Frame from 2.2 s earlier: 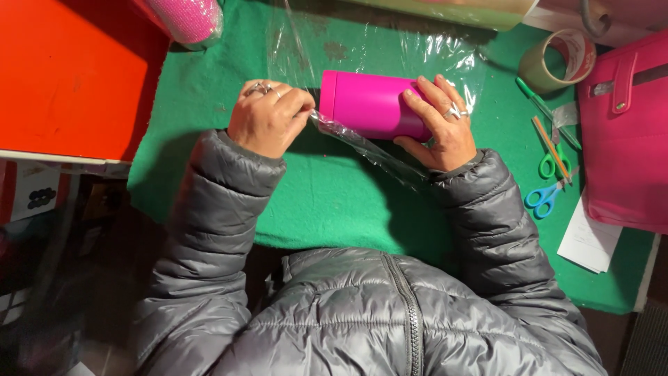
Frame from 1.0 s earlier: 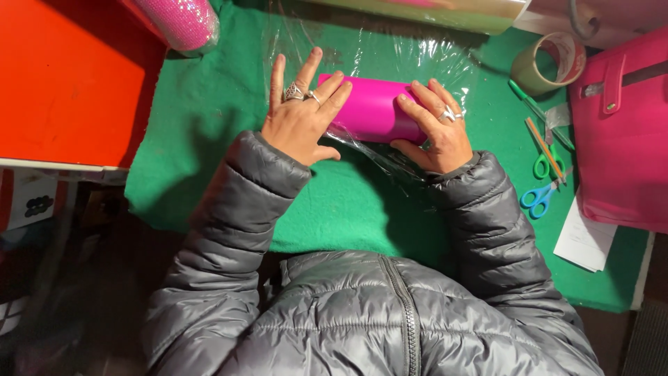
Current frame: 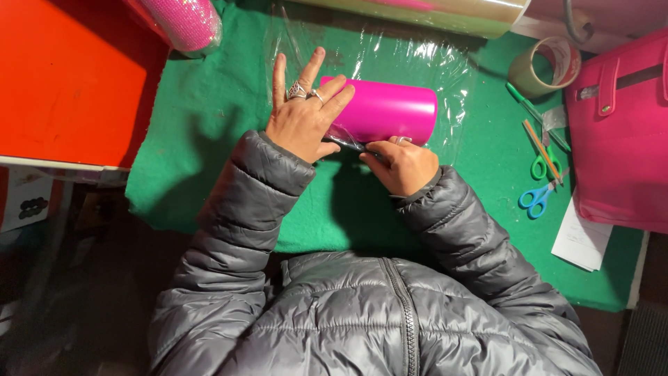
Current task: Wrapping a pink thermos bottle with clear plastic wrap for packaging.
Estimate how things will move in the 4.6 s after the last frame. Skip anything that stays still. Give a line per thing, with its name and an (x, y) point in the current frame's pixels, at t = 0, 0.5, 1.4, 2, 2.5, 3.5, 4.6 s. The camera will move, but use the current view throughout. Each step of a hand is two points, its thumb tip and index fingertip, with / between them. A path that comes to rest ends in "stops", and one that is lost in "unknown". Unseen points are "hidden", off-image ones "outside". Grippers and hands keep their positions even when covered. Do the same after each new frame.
left hand: (336, 149)/(353, 90) (335, 151)/(352, 89) (323, 110)/(320, 101) (307, 109)/(289, 57) (292, 101)/(286, 100) (368, 105)/(363, 76) (365, 95)/(363, 74)
right hand: (364, 157)/(371, 148) (375, 142)/(377, 138) (380, 132)/(382, 124) (382, 126)/(386, 118) (385, 119)/(390, 113) (393, 111)/(389, 96) (401, 188)/(407, 184)

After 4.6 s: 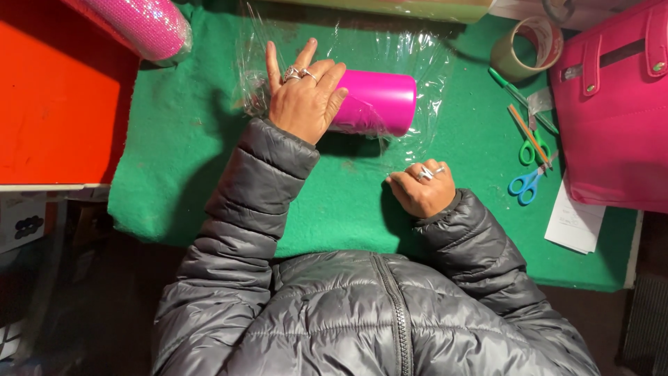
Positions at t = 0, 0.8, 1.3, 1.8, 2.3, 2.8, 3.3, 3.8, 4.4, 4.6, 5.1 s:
pink thermos bottle: (357, 101) (356, 104) (356, 106) (355, 108) (354, 103) (353, 104) (353, 104) (351, 103) (353, 101) (350, 99) (344, 90)
left hand: (344, 90)/(340, 68) (343, 88)/(342, 71) (343, 86)/(342, 73) (358, 108)/(339, 71) (348, 83)/(341, 70) (345, 79)/(339, 75) (341, 76)/(340, 77) (333, 68)/(333, 73) (333, 132)/(321, 78) (331, 152)/(326, 79) (324, 131)/(324, 53)
right hand: (389, 180)/(395, 176) (491, 122)/(486, 121) (462, 123)/(470, 110) (494, 113)/(506, 101) (370, 160)/(366, 122) (357, 155)/(364, 97) (359, 151)/(371, 90) (365, 142)/(384, 71) (368, 143)/(387, 68) (368, 143)/(387, 60) (371, 134)/(382, 61)

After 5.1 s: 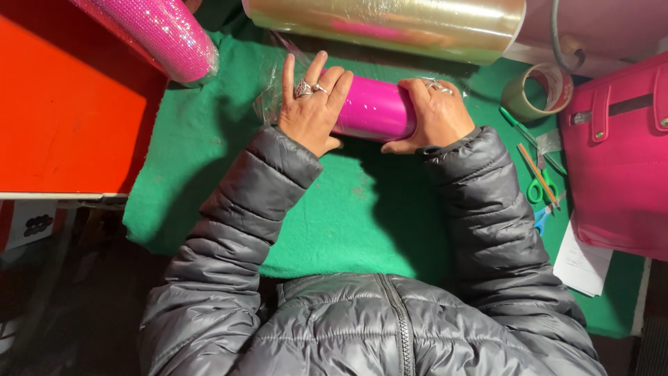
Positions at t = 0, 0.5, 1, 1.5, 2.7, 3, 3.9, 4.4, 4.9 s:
pink thermos bottle: (363, 107) (373, 106) (379, 107) (378, 103) (378, 133) (375, 155) (374, 178) (374, 169) (376, 159)
clear plastic wrap sheet: (364, 81) (373, 85) (379, 88) (379, 87) (378, 116) (376, 142) (373, 168) (374, 158) (375, 149)
left hand: (341, 144)/(348, 71) (341, 139)/(347, 66) (331, 131)/(346, 67) (331, 124)/(339, 65) (329, 152)/(338, 98) (323, 179)/(335, 120) (324, 207)/(327, 144) (326, 189)/(323, 136) (329, 172)/(319, 127)
right hand: (386, 149)/(401, 82) (391, 151)/(411, 74) (408, 149)/(424, 83) (413, 146)/(428, 83) (414, 167)/(427, 113) (413, 189)/(425, 134) (416, 219)/(416, 154) (419, 201)/(419, 146) (422, 183)/(419, 145)

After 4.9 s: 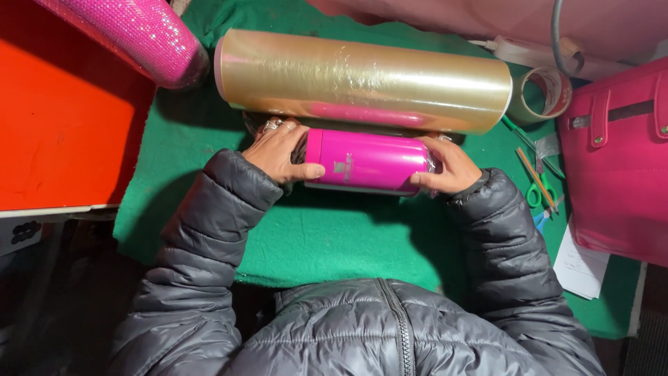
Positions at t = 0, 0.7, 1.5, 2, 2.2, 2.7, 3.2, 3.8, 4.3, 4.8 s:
large roll of plastic wrap: (362, 81) (362, 81) (362, 81) (362, 81) (362, 81) (362, 81) (352, 74) (357, 50) (361, 30) (362, 27)
clear plastic wrap sheet: (365, 151) (365, 142) (365, 145) (366, 144) (368, 143) (366, 144) (366, 143) (362, 139) (361, 129) (360, 126)
left hand: (321, 174)/(310, 132) (326, 159)/(306, 115) (359, 189)/(355, 120) (356, 187)/(356, 119) (359, 185)/(357, 118) (354, 184)/(357, 119) stops
right hand: (412, 183)/(408, 146) (416, 158)/(405, 147) (438, 165)/(426, 145) (492, 143)/(495, 138) (413, 173)/(449, 130) (369, 191)/(375, 129) (358, 198)/(386, 111) (359, 119)/(393, 43) (349, 76)/(389, 2) (360, 56)/outside

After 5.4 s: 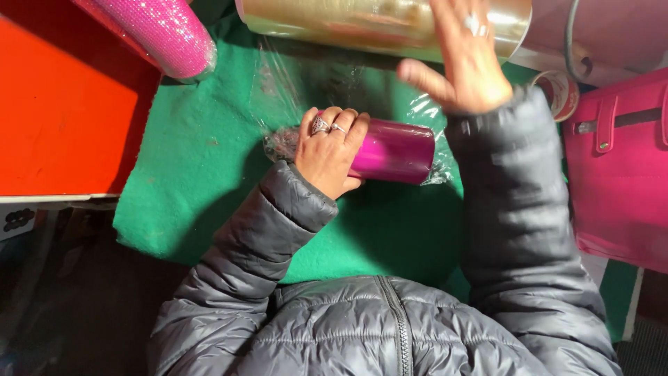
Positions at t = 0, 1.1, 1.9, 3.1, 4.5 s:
pink thermos bottle: (375, 149) (377, 139) (380, 173) (378, 192) (379, 154)
clear plastic wrap sheet: (372, 123) (375, 123) (378, 160) (378, 183) (378, 147)
left hand: (359, 180)/(366, 115) (333, 165)/(343, 104) (334, 203)/(334, 133) (336, 206)/(322, 158) (338, 129)/(341, 121)
right hand: (398, 82)/(428, 6) (408, 175)/(420, 120) (413, 211)/(423, 146) (420, 220)/(425, 166) (454, 162)/(446, 140)

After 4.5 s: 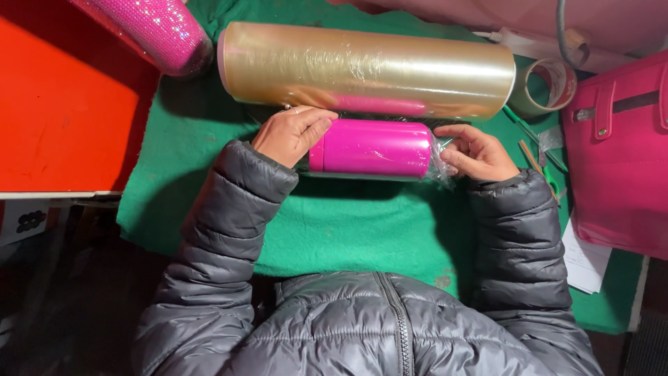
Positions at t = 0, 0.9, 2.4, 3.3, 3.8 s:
left hand: (328, 123)/(332, 116) (327, 121)/(330, 115) (279, 151)/(283, 138) (285, 163)/(268, 133) (340, 183)/(348, 119)
right hand: (446, 154)/(438, 133) (458, 145)/(462, 126) (368, 186)/(367, 126) (372, 186)/(367, 125) (377, 190)/(370, 124)

